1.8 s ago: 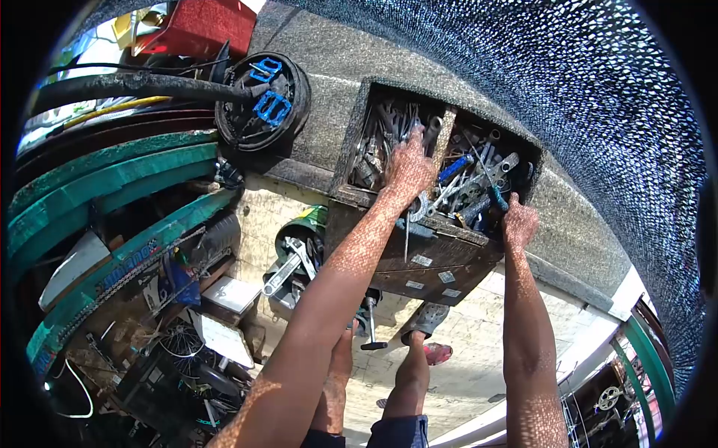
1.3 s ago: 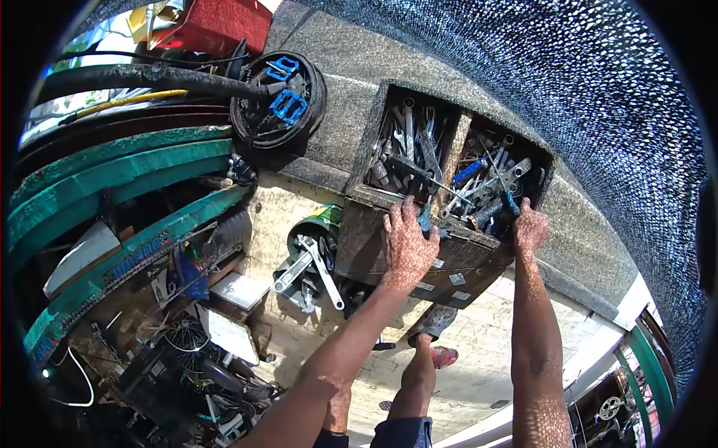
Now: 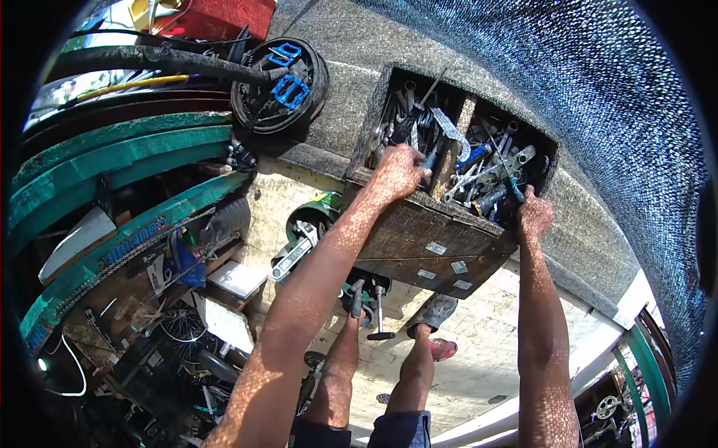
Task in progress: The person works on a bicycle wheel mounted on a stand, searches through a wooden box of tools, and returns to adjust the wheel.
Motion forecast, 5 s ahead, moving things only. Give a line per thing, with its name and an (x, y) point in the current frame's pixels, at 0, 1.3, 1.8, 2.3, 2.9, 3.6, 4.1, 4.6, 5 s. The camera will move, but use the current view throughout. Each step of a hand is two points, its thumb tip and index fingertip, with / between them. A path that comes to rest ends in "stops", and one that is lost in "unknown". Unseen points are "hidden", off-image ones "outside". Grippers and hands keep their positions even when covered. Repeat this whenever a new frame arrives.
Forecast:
tool with teal T-grip: (427, 162) (430, 160) (431, 162) (422, 181) stops
left hand: (416, 167)/(415, 158) (421, 163)/(410, 162) (445, 183)/(430, 164) (402, 172)/(391, 161) (403, 152)/(391, 152) (405, 158)/(397, 157) (409, 163)/(403, 163) (408, 155)/(404, 154) (389, 163)/(381, 150)

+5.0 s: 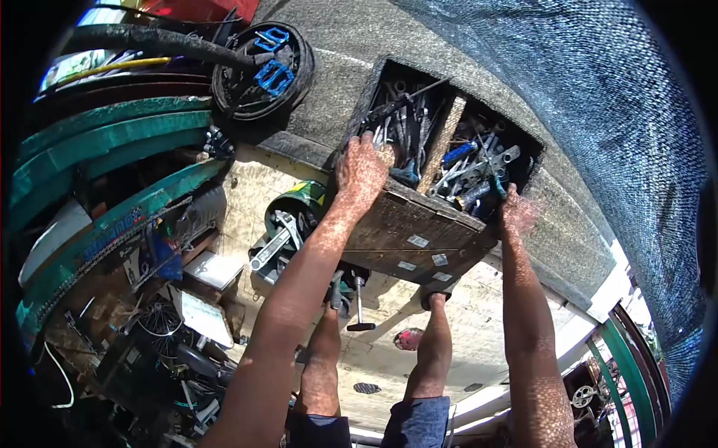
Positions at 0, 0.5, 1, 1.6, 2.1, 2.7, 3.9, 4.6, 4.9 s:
bunch of long wrenches: hidden hidden hidden hidden hidden hidden (478, 148) (491, 152) (424, 143)
left hand: (376, 155)/(369, 142) (470, 191)/(474, 158) (490, 203)/(478, 175) (476, 199)/(461, 176) (486, 207)/(475, 190) (503, 185)/(508, 161) (483, 184)/(478, 161) (481, 168)/(466, 162) (441, 159)/(427, 159)

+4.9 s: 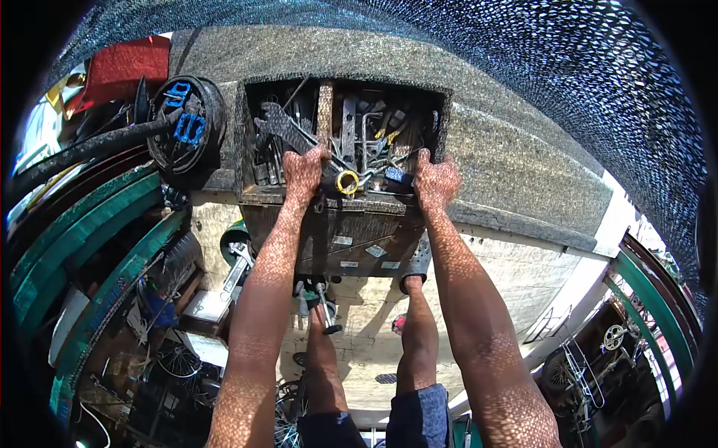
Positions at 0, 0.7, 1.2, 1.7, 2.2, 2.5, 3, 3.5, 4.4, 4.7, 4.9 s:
bunch of long wrenches: (303, 146) (301, 156) (296, 133) (404, 133) (402, 152) (402, 152) (402, 152) (402, 152) (402, 152) hidden hidden
bunch of flat spanner, hex key and screwdrivers: hidden hidden hidden hidden hidden (361, 119) (381, 138) (332, 134) (339, 241) (323, 121) (345, 130)
left hand: (327, 154)/(319, 158) (299, 154)/(299, 143) (312, 155)/(320, 146) (397, 154)/(392, 149) (379, 152)/(354, 131) (380, 148)/(344, 128) (376, 158)/(363, 127) (347, 155)/(342, 151) (351, 249)/(347, 218) (349, 132)/(345, 116) (367, 146)/(362, 126)

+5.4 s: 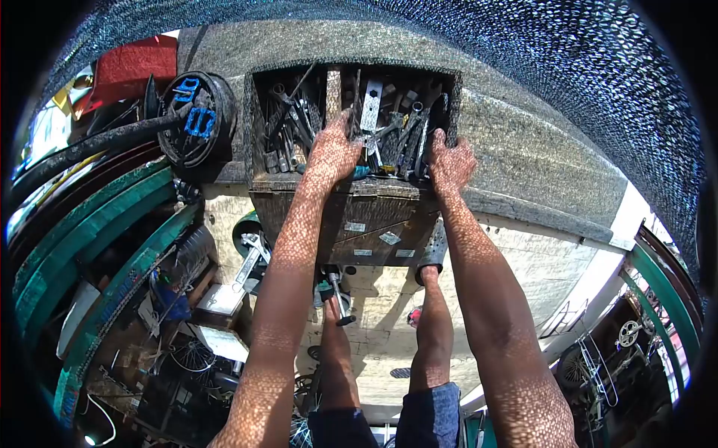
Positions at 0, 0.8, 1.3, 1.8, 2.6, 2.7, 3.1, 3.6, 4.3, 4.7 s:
small spoke wrench: hidden (337, 145) (355, 134) hidden hidden hidden hidden (335, 373) (354, 395) (360, 421)
left hand: (352, 147)/(346, 116) (336, 143)/(330, 116) (353, 136)/(351, 120) (372, 128)/(358, 111) (394, 136)/(383, 110) (386, 138)/(377, 120) (395, 225)/(397, 209) (341, 371)/(344, 363) (358, 395)/(362, 391) (410, 404)/(412, 396)
right hand: (438, 132)/(457, 144) (437, 132)/(457, 142) (438, 132)/(458, 142) (437, 134)/(455, 143) (439, 133)/(455, 145) (438, 132)/(454, 144) (444, 126)/(456, 145) (441, 168)/(452, 161) (440, 252)/(446, 236) (416, 197)/(421, 192)

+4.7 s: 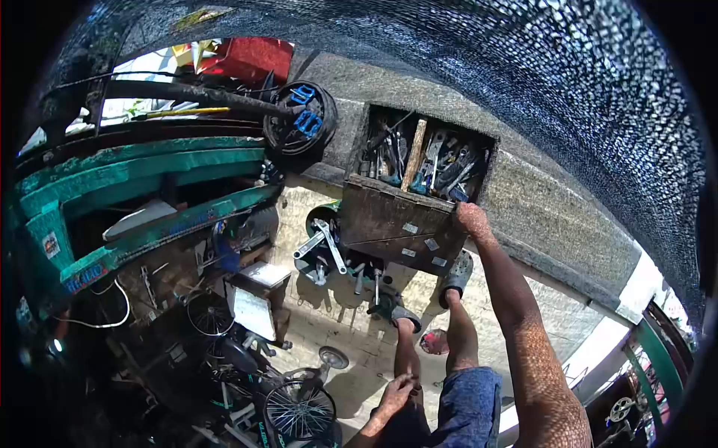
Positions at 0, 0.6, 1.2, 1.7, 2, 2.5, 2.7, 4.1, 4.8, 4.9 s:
small spoke wrench: (363, 392) (359, 424) hidden hidden hidden hidden hidden (203, 351) hidden hidden
left hand: (412, 383)/(415, 377) (361, 423)/(363, 418) outside (313, 437)/(319, 431) (243, 405)/(247, 402) (224, 378)/(228, 378) (212, 386)/(214, 382) (203, 354)/(208, 355) (221, 364)/(224, 361) (224, 370)/(226, 367)
right hand: (457, 215)/(461, 214) (435, 326)/(446, 323) (333, 392)/(342, 390) (306, 366)/(312, 368) (260, 338)/(264, 339) (210, 337)/(214, 336) (228, 358)/(232, 356) (283, 420)/(287, 417) (244, 419)/(245, 415) (243, 418)/(244, 414)

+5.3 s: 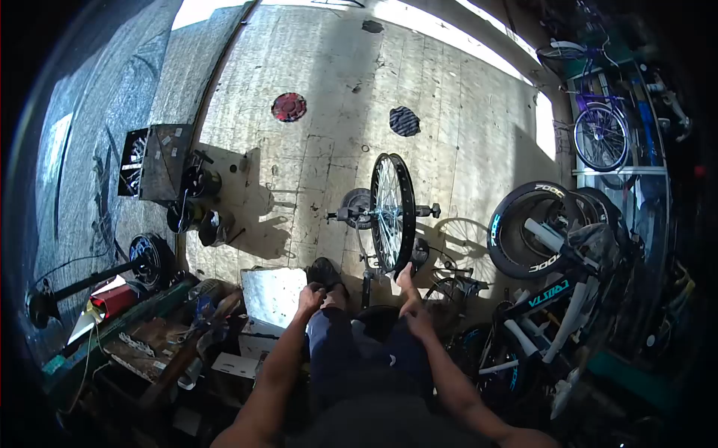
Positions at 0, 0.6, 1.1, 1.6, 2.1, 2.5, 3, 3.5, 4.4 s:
bicycle wheel with black rim: (393, 215) (396, 210) (397, 219) (398, 233) (395, 227) stops
metal wheel truing stand: (361, 218) (357, 220) (351, 201) (355, 193) (367, 202) stops
small spoke wrench: hidden hidden hidden hidden hidden hidden hidden (343, 282) (336, 310)
left hand: (321, 291)/(322, 290) (385, 247)/(385, 245) (389, 245)/(389, 245) (394, 261)/(394, 249) (393, 269)/(390, 257) (388, 274)/(386, 264) (385, 289)/(382, 281) (346, 288)/(343, 280) (339, 315)/(337, 308)
right hand: (406, 311)/(408, 312) (374, 317)/(378, 316) (376, 300)/(379, 297) (388, 292)/(394, 290) (401, 285)/(403, 282) (394, 286)/(397, 280) (391, 293)/(392, 287) stops

